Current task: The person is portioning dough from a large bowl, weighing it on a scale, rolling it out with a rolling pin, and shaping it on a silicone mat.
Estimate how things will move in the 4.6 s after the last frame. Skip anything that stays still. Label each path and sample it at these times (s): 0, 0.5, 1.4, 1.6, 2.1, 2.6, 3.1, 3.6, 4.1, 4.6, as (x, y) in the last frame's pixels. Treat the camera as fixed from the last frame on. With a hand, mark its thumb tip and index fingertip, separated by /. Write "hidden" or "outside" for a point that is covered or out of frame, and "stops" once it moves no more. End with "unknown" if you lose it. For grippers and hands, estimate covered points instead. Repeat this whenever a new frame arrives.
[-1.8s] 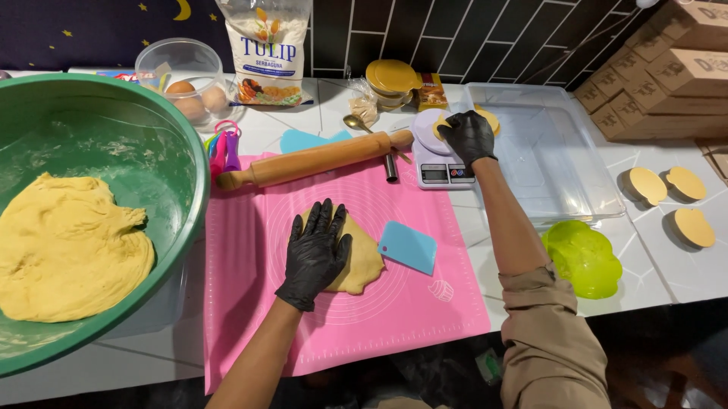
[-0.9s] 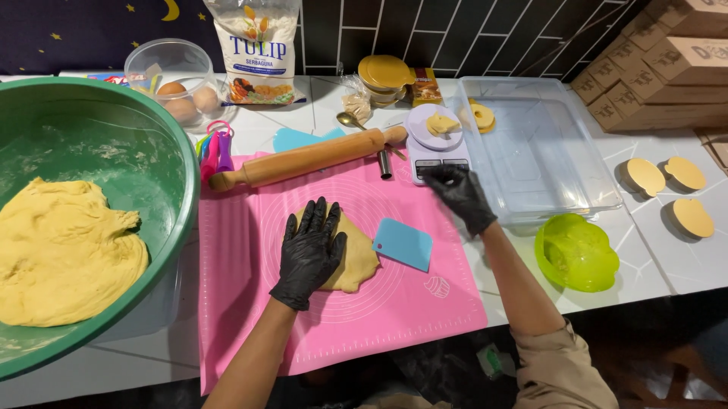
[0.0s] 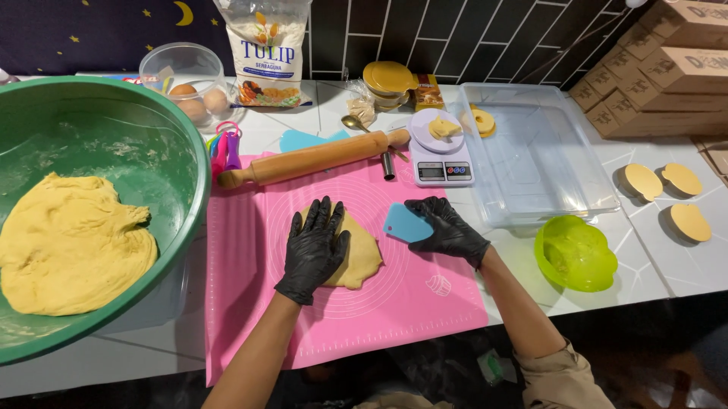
flattened yellow dough sheet: (345, 248) (345, 248) (345, 248) (345, 248) (336, 248) (331, 251) (340, 269) (344, 265) (346, 268) (349, 260)
left hand: (345, 235)/(342, 204) (343, 235)/(341, 205) (291, 205)/(286, 190) (308, 219)/(295, 204) (309, 225)/(301, 201) (317, 232)/(309, 208) (322, 261)/(327, 245) (327, 270)/(317, 242) (332, 262)/(320, 234) (332, 243)/(325, 213)
right hand: (408, 248)/(407, 202) (400, 235)/(401, 202) (365, 224)/(363, 210) (348, 223)/(350, 209) (323, 220)/(326, 201) (333, 212)/(322, 194) (349, 250)/(340, 239) (352, 254)/(342, 220) (352, 257)/(349, 241) (357, 248)/(353, 241)

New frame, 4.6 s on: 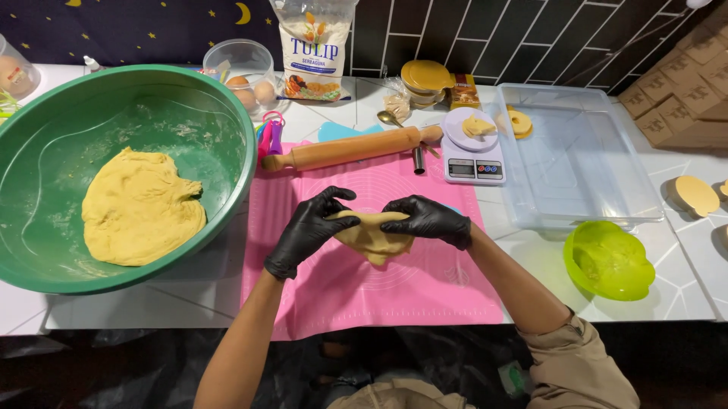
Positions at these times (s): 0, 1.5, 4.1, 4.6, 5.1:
small yellow dough lump: (478, 126) (478, 126) (400, 133) (366, 187) (382, 207)
flattened yellow dough sheet: (373, 234) (362, 192) stops
left hand: (359, 224)/(355, 197) (402, 294)/(397, 250) unknown
right hand: (382, 232)/(379, 226) (359, 187)/(365, 176) (408, 115)/(390, 122) (371, 171)/(357, 178) (381, 169)/(381, 195)

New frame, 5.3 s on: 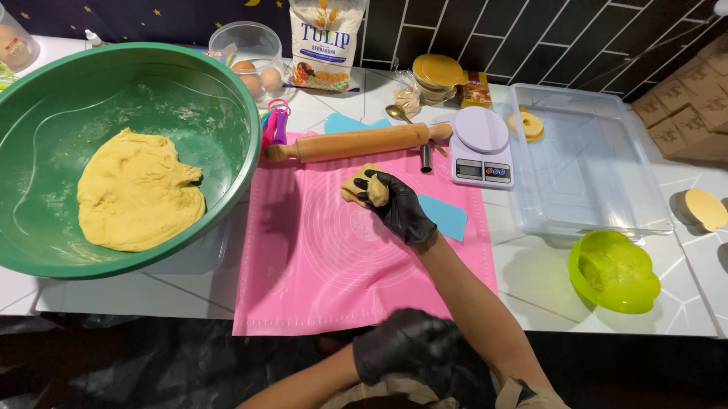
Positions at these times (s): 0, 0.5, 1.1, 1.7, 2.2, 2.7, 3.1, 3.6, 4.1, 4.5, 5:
small yellow dough lump: (377, 191) (378, 187) (373, 205) (374, 196) (370, 184) (375, 197) (370, 182) (382, 198) (381, 194) (381, 195) (381, 201)
left hand: (453, 343)/(452, 342) (429, 330)/(436, 288) (448, 347)/(446, 333) (332, 146)/(354, 152) (321, 160)/(343, 167) (327, 164)/(348, 171) (329, 161)/(346, 164) (308, 160)/(325, 157) (304, 163)/(322, 161) (308, 163)/(326, 164) (308, 162)/(329, 162)
right hand: (371, 179)/(377, 185) (358, 171)/(379, 192) (367, 168)/(376, 193) (374, 161)/(363, 175) (370, 160)/(358, 162) (383, 164)/(362, 183) (374, 156)/(356, 163) (394, 162)/(369, 182) (383, 158)/(364, 156) (384, 159)/(363, 175) (388, 166)/(369, 181)

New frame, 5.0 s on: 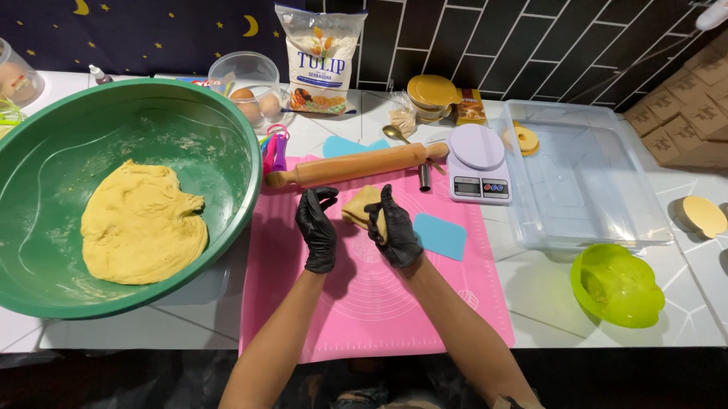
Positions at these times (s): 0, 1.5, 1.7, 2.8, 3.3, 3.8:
small yellow dough lump: (381, 224) (388, 225) (366, 213) (349, 208) (356, 214) (370, 199)
left hand: (308, 192)/(329, 190) (320, 190)/(342, 193) (357, 195)/(359, 182) (333, 187)/(354, 188) (335, 188)/(366, 201) (356, 162)/(379, 183)
right hand: (387, 191)/(369, 206) (397, 184)/(381, 218) (372, 204)/(363, 203) (399, 188)/(396, 178) stops

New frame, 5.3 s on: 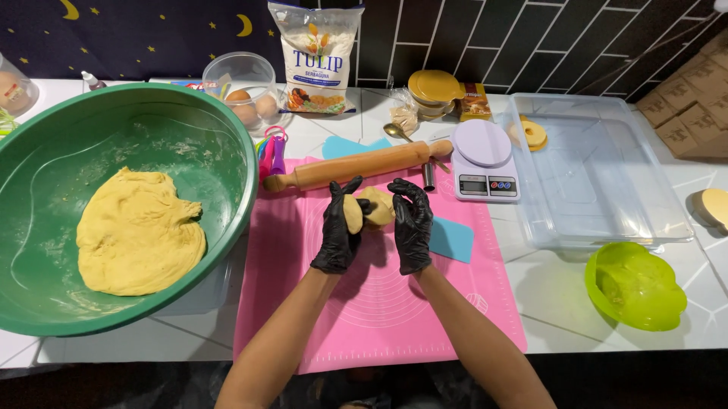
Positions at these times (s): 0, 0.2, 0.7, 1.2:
left hand: (352, 190)/(359, 179) (347, 189)/(368, 188) (347, 185)/(367, 183) (338, 189)/(363, 199)

